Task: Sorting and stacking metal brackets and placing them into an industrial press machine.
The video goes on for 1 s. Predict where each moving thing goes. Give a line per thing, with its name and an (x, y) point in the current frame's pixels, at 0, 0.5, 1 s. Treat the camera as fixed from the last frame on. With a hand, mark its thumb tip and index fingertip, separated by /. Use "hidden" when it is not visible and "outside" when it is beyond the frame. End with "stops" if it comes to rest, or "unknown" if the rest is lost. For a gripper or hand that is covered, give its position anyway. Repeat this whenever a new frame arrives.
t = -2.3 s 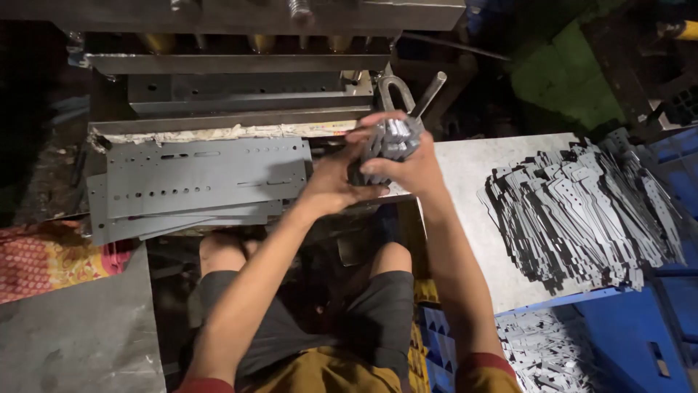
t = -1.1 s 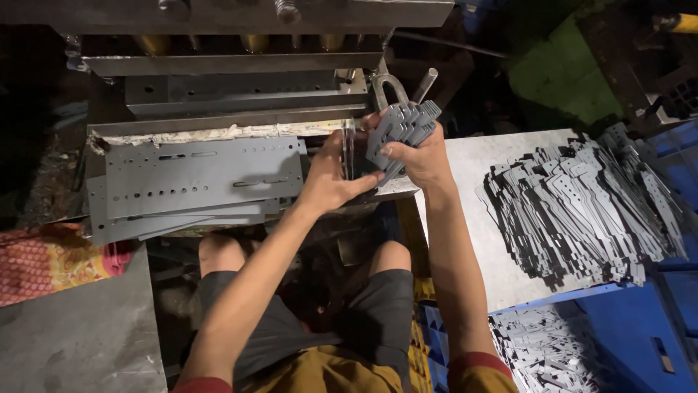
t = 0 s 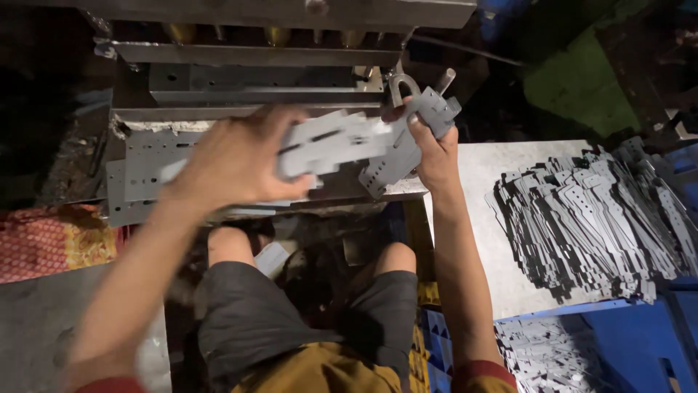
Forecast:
left hand: (308, 181)/(291, 121) (390, 171)/(376, 99) (407, 184)/(378, 113)
right hand: (415, 119)/(409, 104) (431, 119)/(416, 99) (398, 127)/(411, 110)

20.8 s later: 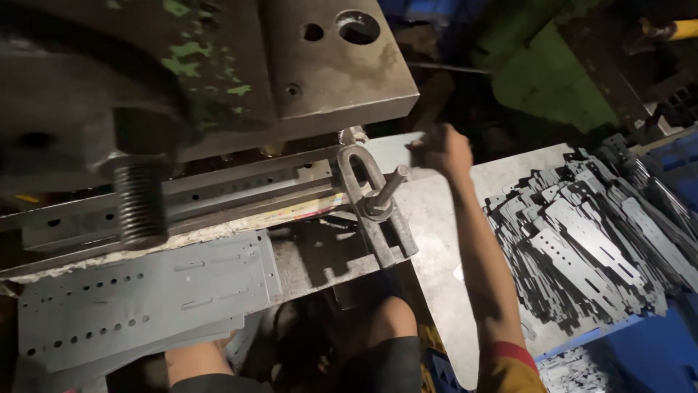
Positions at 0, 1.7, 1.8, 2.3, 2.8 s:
right hand: (415, 147)/(437, 135) (436, 141)/(439, 137) (434, 147)/(435, 138) (420, 160)/(421, 163) (385, 153)/(384, 146)

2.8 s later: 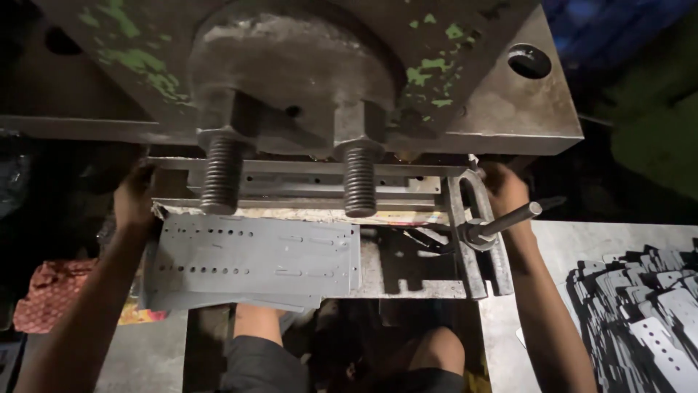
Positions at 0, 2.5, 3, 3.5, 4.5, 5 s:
aligned stack of metal brackets: hidden hidden hidden hidden (376, 380) (400, 381)
right hand: (476, 177)/(477, 169) (536, 331)/(573, 339) (491, 358)/(515, 346) (353, 353)/(357, 325) (372, 384)/(365, 332) (409, 392)/(393, 344)

